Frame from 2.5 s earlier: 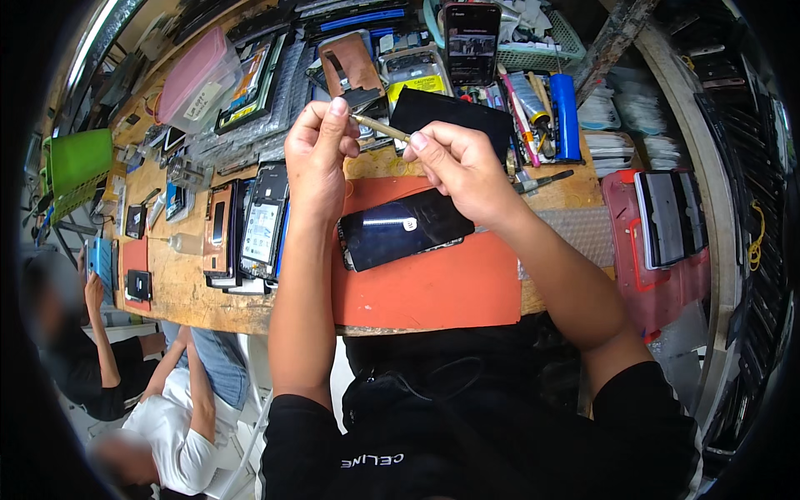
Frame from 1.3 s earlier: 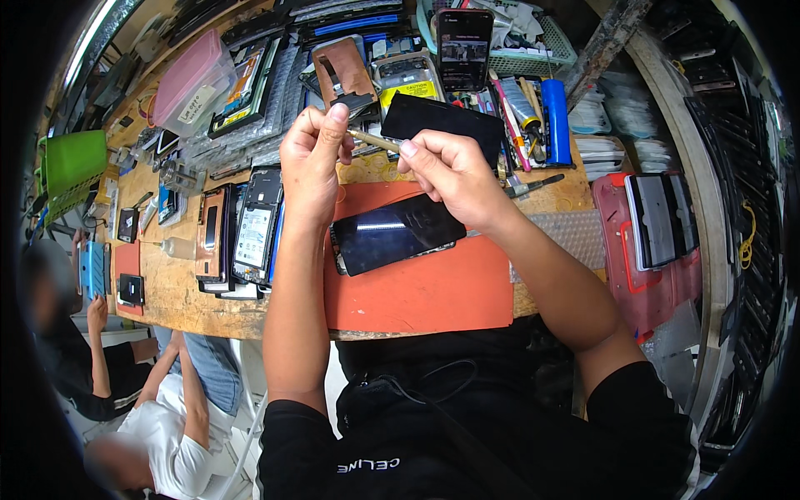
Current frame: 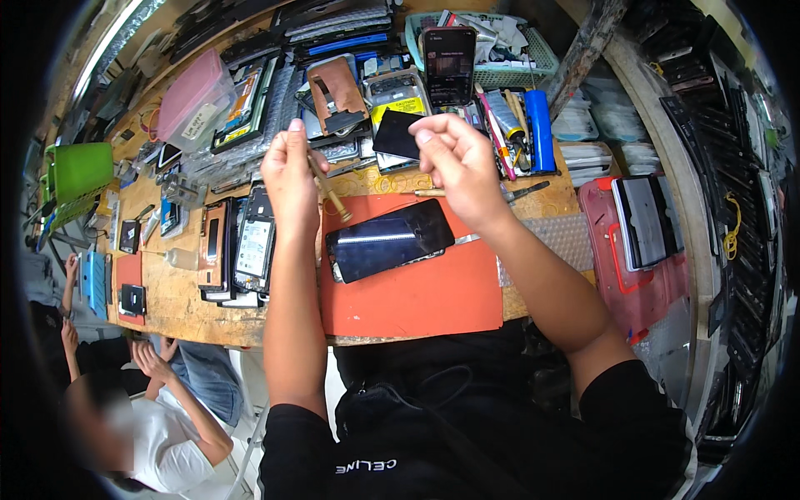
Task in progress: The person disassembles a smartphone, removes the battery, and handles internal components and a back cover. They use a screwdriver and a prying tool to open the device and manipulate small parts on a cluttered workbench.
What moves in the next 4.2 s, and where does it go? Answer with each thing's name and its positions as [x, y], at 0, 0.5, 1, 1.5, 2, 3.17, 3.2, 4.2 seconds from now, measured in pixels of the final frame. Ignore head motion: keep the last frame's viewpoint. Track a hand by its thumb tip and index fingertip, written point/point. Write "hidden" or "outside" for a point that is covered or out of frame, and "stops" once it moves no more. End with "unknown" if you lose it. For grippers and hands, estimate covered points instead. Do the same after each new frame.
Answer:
copper-backed phone screen: [392, 239] [392, 239] [393, 247] [410, 286] [403, 288] [360, 283] [360, 282] [420, 261]
opened phone body with exposed internals: [390, 254] [396, 270] [403, 286] [409, 302] [401, 298] stops
left hand: [293, 121]/[303, 153] [301, 149]/[285, 162] [378, 278]/[360, 213] [393, 332]/[344, 260] [387, 323]/[337, 266] [335, 314]/[282, 262] [335, 312]/[283, 261] [328, 323]/[366, 286]
right hand: [416, 133]/[407, 133] [412, 122]/[407, 122] [373, 162]/[372, 162] [390, 147]/[390, 149] [389, 152]/[388, 154] [373, 243]/[355, 234] [374, 255]/[358, 241] [426, 288]/[384, 240]

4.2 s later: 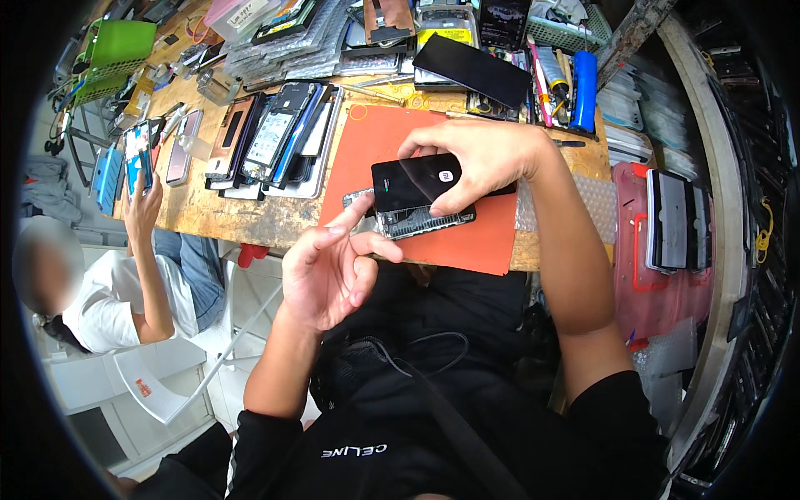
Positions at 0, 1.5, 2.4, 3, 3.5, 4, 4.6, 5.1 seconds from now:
copper-backed phone screen: [440, 180] [420, 161] [422, 91] [473, 62] [459, 94] [306, 30] [308, 50] [330, 53]
copper-backed phone screen: [472, 70] [472, 70] [472, 70] [472, 70] [472, 70] [469, 71] [505, 38] [475, 58]
left hand: [326, 220]/[376, 193] [291, 197]/[316, 181] [423, 63]/[417, 51] [433, 82]/[439, 79] [453, 91]/[456, 86] [285, 40]/[296, 27] [277, 37]/[298, 29] [300, 36]/[320, 29]
right hand: [439, 213]/[408, 158] [418, 192]/[381, 135] [433, 83]/[414, 96] [504, 41]/[514, 29] [470, 55]/[467, 44] [476, 95]/[492, 48] [521, 38]/[492, 37] [487, 62]/[478, 60]

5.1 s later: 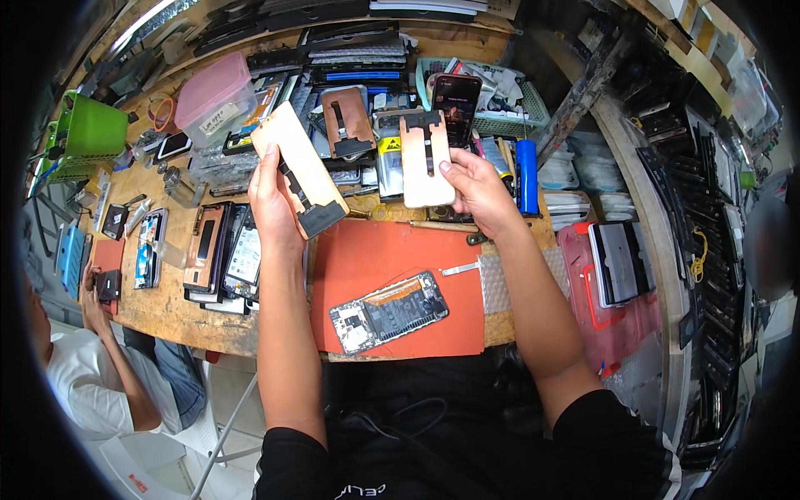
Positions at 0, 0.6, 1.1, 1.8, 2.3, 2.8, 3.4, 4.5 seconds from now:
copper-backed phone screen: [300, 170] [318, 170] [289, 159] [312, 157] [323, 170] [343, 189] [354, 182] [371, 201]
copper-backed phone screen: [426, 159] [419, 156] [415, 172] stops
copper-backed phone screen: [348, 121] [348, 121] [348, 121] [353, 108] [400, 166] [399, 200] [411, 188] [421, 187]
left hand: [267, 148]/[284, 138] [286, 147]/[304, 145] [254, 147]/[273, 143] [282, 140]/[298, 136] [295, 144]/[313, 148] [327, 158]/[342, 165] [348, 171]/[358, 168] [346, 171]/[365, 181]
right hand: [439, 165]/[429, 161] [437, 166]/[442, 149] [370, 138]/[387, 125] [351, 105]/[357, 109] [394, 175]/[391, 162] [390, 203]/[387, 190] [400, 189]/[397, 171] [413, 182]/[405, 164]

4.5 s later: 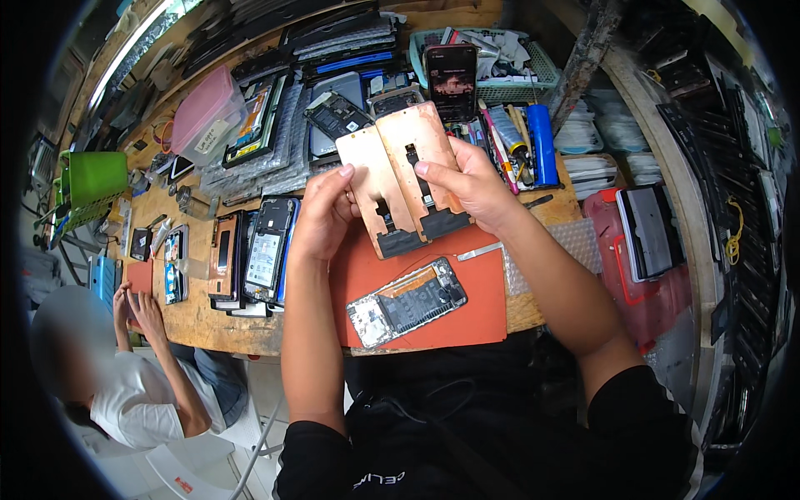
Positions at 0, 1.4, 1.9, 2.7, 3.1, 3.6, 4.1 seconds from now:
copper-backed phone screen: [376, 191] [375, 202] [374, 191] [341, 168] [341, 142] [351, 127] [415, 139]
copper-backed phone screen: [424, 171] [423, 179] [419, 174] [440, 106] [430, 99] [458, 78] [457, 84]
left hand: [345, 165]/[368, 171] [362, 167]/[373, 180] [395, 180]/[392, 168] [343, 168]/[341, 150] [341, 156]/[343, 146] [335, 153]/[336, 138] [402, 169]/[390, 151]
right hand: [416, 166]/[407, 148] [418, 174]/[405, 155] [421, 155]/[405, 150] [464, 120]/[454, 121] [446, 130]/[442, 120] [481, 106]/[471, 99] [488, 100]/[474, 99]

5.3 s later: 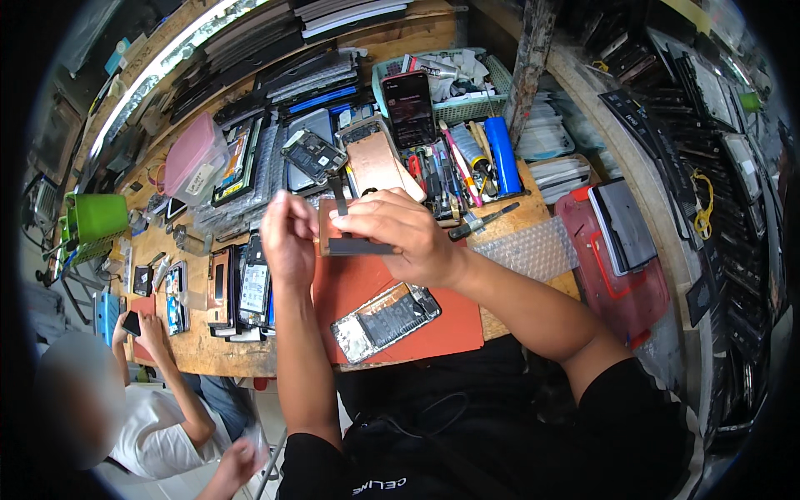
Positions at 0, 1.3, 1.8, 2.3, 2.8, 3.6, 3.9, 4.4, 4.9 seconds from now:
copper-backed phone screen: [359, 229] [360, 248] [366, 255] [416, 304] [422, 311] [432, 324] [436, 326] [430, 323] [423, 319]
left hand: [277, 195]/[299, 217] [136, 387]/[122, 367] [194, 351]/[182, 335] [367, 364]/[340, 324] [371, 347]/[353, 306] [416, 380]/[378, 335] [412, 380]/[374, 332] [407, 377]/[374, 333] [407, 371]/[375, 330]
right hand: [362, 237]/[342, 219] [347, 217]/[332, 198] [355, 228]/[337, 206] [408, 310]/[389, 302] [415, 325]/[401, 317] [420, 336]/[410, 327] [423, 338]/[412, 327] [420, 332]/[403, 328] [414, 331]/[399, 326]

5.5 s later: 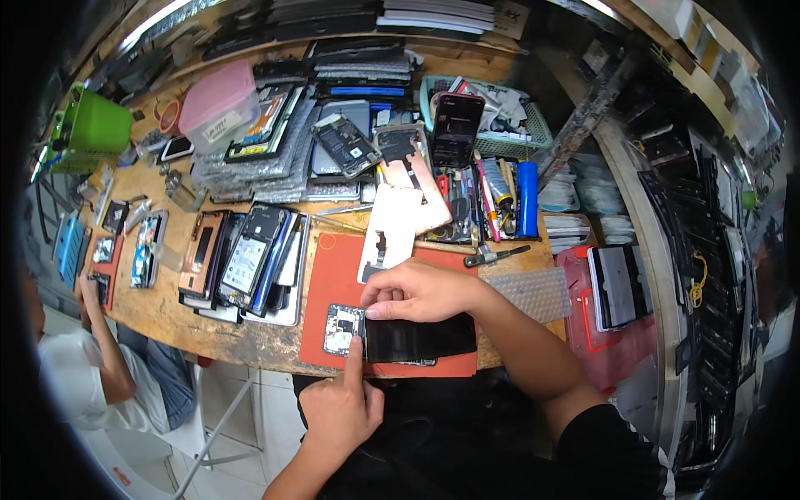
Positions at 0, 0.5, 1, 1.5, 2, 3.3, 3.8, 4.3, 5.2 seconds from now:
left hand: [368, 387]/[351, 338] [360, 391]/[341, 330] [361, 391]/[344, 338] [362, 378]/[354, 333] [357, 361]/[354, 318] [343, 313]/[337, 307] [340, 320]/[340, 309] [342, 346]/[346, 315] [348, 351]/[351, 317]
right hand: [369, 316]/[367, 307] [365, 275]/[365, 271] [368, 258]/[366, 256] [388, 238]/[381, 241] [381, 255]/[375, 251] [368, 254]/[365, 253] [368, 256]/[366, 251] [369, 260]/[367, 255] [364, 283]/[368, 297]

